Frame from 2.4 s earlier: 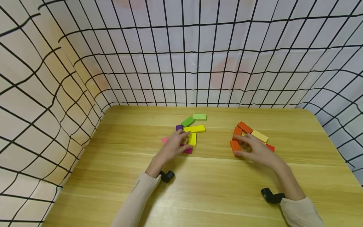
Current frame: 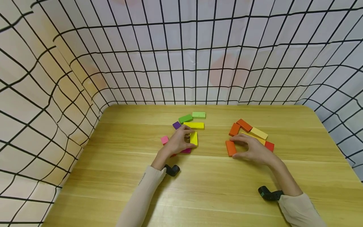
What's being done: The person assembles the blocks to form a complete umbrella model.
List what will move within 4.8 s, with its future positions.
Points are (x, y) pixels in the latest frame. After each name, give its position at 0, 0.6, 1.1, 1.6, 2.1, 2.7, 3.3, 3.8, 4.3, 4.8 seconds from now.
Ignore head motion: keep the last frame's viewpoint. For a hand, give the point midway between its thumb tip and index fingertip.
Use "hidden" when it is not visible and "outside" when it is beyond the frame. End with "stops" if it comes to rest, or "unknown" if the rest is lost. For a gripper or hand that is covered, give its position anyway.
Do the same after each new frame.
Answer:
short yellow block: (194, 139) (202, 140) (210, 142) stops
orange block: (231, 148) (221, 152) (212, 161) (212, 161) (211, 158) stops
orange block: (235, 129) (235, 129) (235, 129) (235, 129) (235, 129) (235, 129) (235, 129) (234, 130) (232, 133) (228, 138)
left hand: (198, 139) (207, 139) (214, 142) (211, 141) (211, 142) (212, 143) stops
right hand: (232, 147) (222, 153) (213, 161) (215, 162) (215, 160) (214, 160) (235, 135) (236, 132) (234, 133) (229, 138)

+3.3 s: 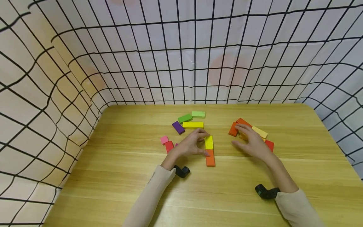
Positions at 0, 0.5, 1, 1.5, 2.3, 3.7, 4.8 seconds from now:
orange block: (233, 129) (233, 129) (232, 133) (227, 137) (215, 170) (212, 176) (212, 176)
right hand: (235, 134) (236, 131) (234, 132) (229, 137) (216, 170) (212, 178) (215, 167)

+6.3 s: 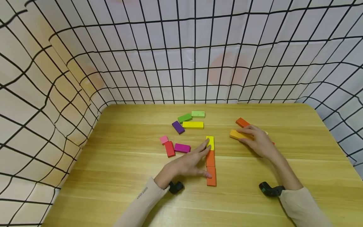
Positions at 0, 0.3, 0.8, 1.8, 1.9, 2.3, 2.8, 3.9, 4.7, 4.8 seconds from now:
long amber block: (240, 136) (233, 134) (229, 133) (229, 133) (228, 133) (224, 133) stops
long yellow block: (193, 125) (193, 125) (193, 125) (197, 128) (199, 129) (200, 131) stops
left hand: (214, 161) (214, 159) (196, 126) (199, 128) (200, 129) (201, 130) (200, 132) (201, 133) (203, 132) (205, 133)
right hand: (240, 134) (233, 132) (228, 131) (228, 131) (226, 131) (223, 131) (221, 132) (220, 134) (220, 132) (223, 129)

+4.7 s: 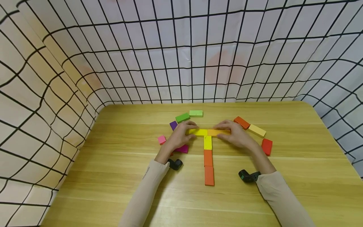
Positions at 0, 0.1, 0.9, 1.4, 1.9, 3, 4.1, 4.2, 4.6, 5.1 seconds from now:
orange block: (242, 122) (242, 122) (241, 123) (240, 125) (236, 127) (233, 128) stops
pale yellow block: (257, 131) (257, 131) hidden hidden hidden hidden (253, 129) (251, 127) stops
left hand: (201, 132) (203, 132) (213, 145) unknown
right hand: (218, 131) (220, 128) (242, 122) (240, 124) (237, 126) (234, 128) (253, 128) (251, 126) (253, 129) (250, 127)

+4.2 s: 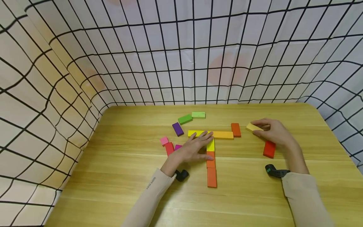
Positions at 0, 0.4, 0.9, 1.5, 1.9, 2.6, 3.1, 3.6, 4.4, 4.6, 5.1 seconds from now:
pale yellow block: (254, 129) (254, 129) (252, 130) (251, 130) (252, 129) (244, 120) (234, 116) (231, 116) stops
right hand: (254, 128) (256, 131) (253, 129) (251, 130) (252, 128) (245, 119) (235, 114) (232, 115) (230, 115) stops

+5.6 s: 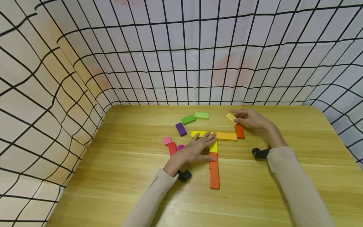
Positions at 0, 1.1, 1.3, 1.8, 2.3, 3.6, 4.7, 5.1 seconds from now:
red block: (273, 150) (273, 150) (273, 152) (268, 149) (265, 148) (253, 128) (219, 111) (219, 112)
right hand: (234, 116) (272, 144) (274, 148) (270, 148) (267, 147) (255, 128) (222, 111) (222, 111)

